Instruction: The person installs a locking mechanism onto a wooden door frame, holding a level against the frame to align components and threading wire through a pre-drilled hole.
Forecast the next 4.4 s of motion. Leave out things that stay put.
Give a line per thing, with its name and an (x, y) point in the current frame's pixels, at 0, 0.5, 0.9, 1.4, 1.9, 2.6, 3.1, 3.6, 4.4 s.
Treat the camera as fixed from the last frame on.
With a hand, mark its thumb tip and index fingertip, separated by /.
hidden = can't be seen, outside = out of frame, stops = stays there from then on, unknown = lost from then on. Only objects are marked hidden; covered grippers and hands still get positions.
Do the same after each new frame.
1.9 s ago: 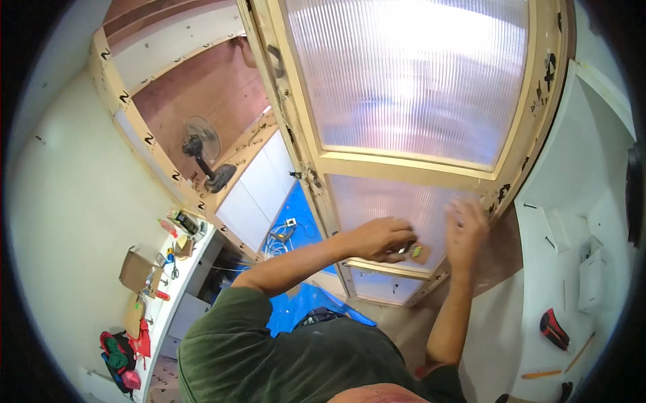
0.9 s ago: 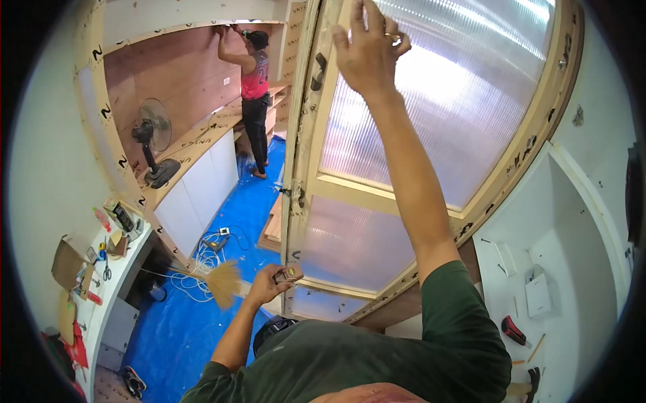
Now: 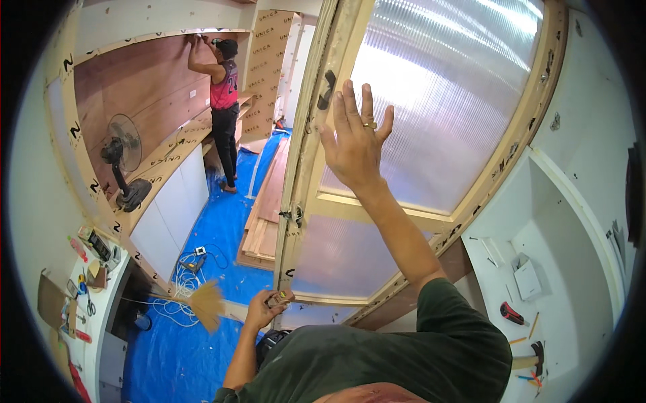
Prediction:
small wooden hand plane: (279, 298) (280, 292) (267, 208) (344, 31) (357, 8) outside outside outside hidden
left hand: (285, 309)/(278, 294) (287, 303)/(280, 287) (268, 221)/(252, 188) (346, 48)/(350, 11) (363, 25)/outside outside outside unknown
right hand: (321, 129)/(339, 96) (333, 52)/(359, 22) (333, 39)/(354, 15) (306, 123)/(318, 90) (305, 125)/(316, 90) (305, 126)/(315, 93) (303, 129)/(316, 94) (303, 128)/(315, 94) (312, 129)/(324, 98)

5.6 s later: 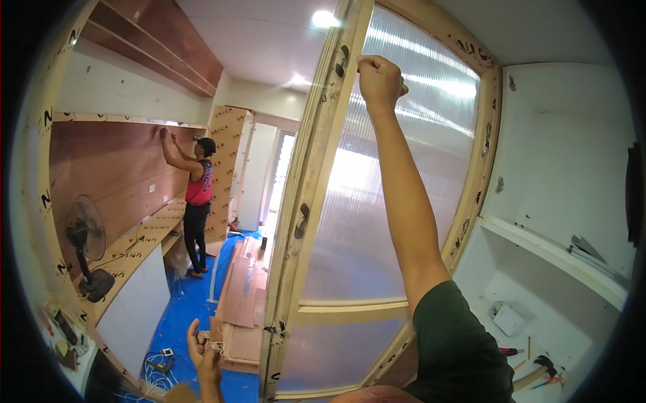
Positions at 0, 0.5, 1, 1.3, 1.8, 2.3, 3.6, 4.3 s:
small wooden hand plane: (213, 341) (210, 339) (211, 331) (212, 341) (208, 353) (245, 369) (262, 391) (263, 359)
left hand: (215, 346)/(196, 320) (211, 345)/(193, 321) (213, 338)/(202, 316) (212, 348)/(200, 326) (208, 358)/(198, 340) (244, 374)/(234, 351) (269, 399)/(243, 378) (272, 370)/(246, 345)
right hand: (358, 58)/(358, 63) (371, 14)/(372, 17) (370, 6)/outside outside (334, 47)/(354, 28) (326, 227)/(326, 187) (292, 297)/(291, 277) (288, 309)/(293, 310)

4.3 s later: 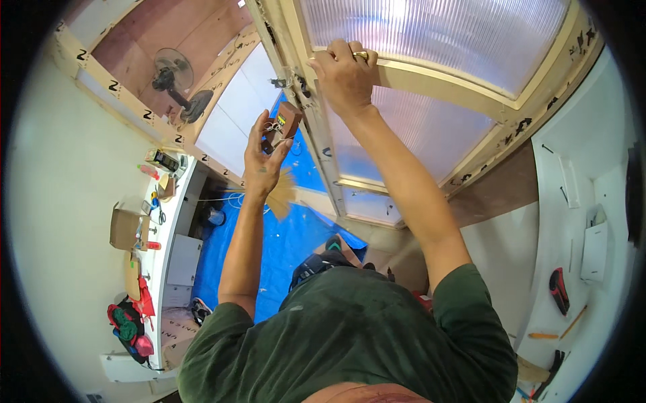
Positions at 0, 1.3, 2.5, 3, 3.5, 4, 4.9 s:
small wooden hand plane: (282, 127) (374, 72) (402, 76) (418, 80) (449, 91) (493, 106) (362, 112)
left hand: (289, 141)/(264, 111) (350, 81)/(376, 58) (377, 83)/(407, 62) (397, 86)/(425, 67) (429, 94)/(456, 76) (475, 110)/(494, 99) (350, 126)/(359, 95)
right hand: (312, 63)/(319, 64) (513, 115)/(525, 112) (513, 118)/(521, 114) (433, 116)/(466, 87) (447, 104)/(458, 80) (494, 120)/(504, 98) (393, 76)/(403, 73)

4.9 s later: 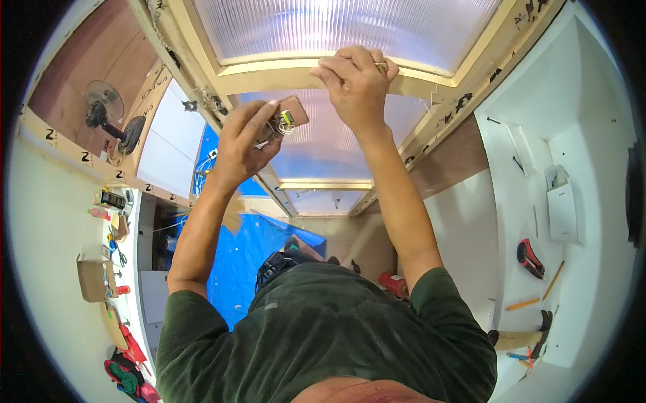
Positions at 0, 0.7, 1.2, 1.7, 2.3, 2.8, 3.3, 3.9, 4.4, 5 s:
small wooden hand plane: (284, 118) (301, 79) (316, 72) (345, 73) (405, 79) (439, 86) (364, 161) (320, 153) (284, 76) (296, 74)
left hand: (275, 134)/(278, 101) (283, 94)/(296, 62) (294, 85)/(314, 55) (324, 84)/(350, 55) (381, 90)/(408, 65) (420, 99)/(442, 78) (355, 170)/(370, 152) (309, 167)/(316, 140) (268, 94)/(277, 61) (277, 88)/(291, 56)
right hand: (312, 72)/(323, 68) (350, 98)/(369, 66) (326, 91)/(332, 58) (355, 88)/(364, 59) (407, 93)/(421, 68) (446, 103)/(455, 77) (378, 100)/(384, 82) (331, 66)/(334, 66) (355, 71)/(361, 64) (305, 93)/(311, 54)

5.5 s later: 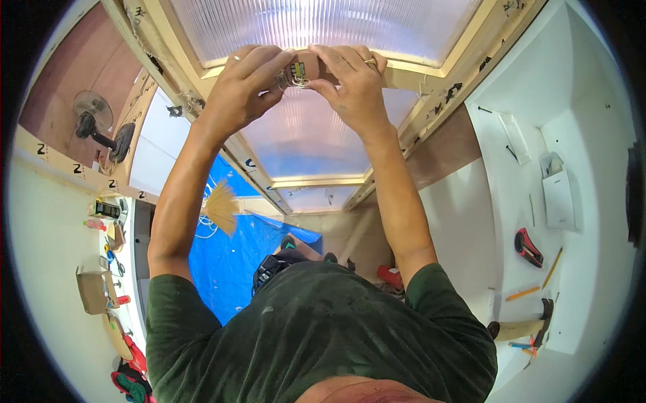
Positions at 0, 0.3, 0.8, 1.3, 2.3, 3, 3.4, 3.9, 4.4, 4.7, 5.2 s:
small wooden hand plane: (296, 72) (309, 70) (340, 69) (370, 70) (417, 146) (325, 216) (357, 169) (388, 141) (350, 164) (334, 189) (288, 185)
left hand: (276, 87)/(293, 53) (289, 87)/(308, 52) (318, 87)/(341, 53) (348, 86)/(373, 56) (400, 154)/(413, 131) (325, 209)/(329, 210) (350, 183)/(355, 156) (364, 129)/(389, 119) (349, 187)/(359, 107) (323, 195)/(341, 141) (284, 185)/(292, 171)
right hand: (307, 86)/(310, 49) (321, 85)/(325, 47) (350, 86)/(357, 49) (382, 83)/(388, 50) (438, 148)/(437, 118) (444, 113)/(442, 113) (447, 113)/(450, 108) (431, 126)/(405, 98) (361, 191)/(363, 163) (367, 192)/(368, 189) (297, 117)/(300, 114)

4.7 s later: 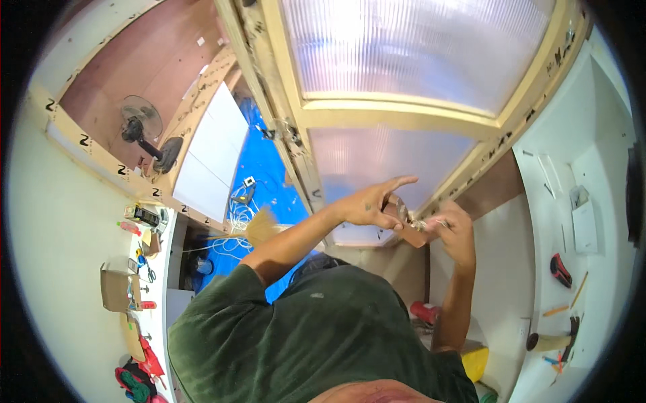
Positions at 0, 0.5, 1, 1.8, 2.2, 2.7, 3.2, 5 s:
small wooden hand plane: (406, 224) (354, 217) (339, 226) (304, 177) (291, 185) (247, 139) (286, 107) (253, 3)
left hand: (397, 228)/(414, 181) (352, 217)/(357, 204) (335, 233)/(343, 216) (305, 202)/(303, 166) (295, 208)/(288, 169) (242, 146)/(257, 131) (284, 126)/(237, 80) outside
right hand: (434, 227)/(434, 225) (383, 156)/(385, 155) (307, 94)/(314, 92) (286, 52)/(297, 50) (281, 19)/(289, 27) (285, 77)/(284, 67) (315, 124)/(313, 89) (327, 122)/(323, 109)

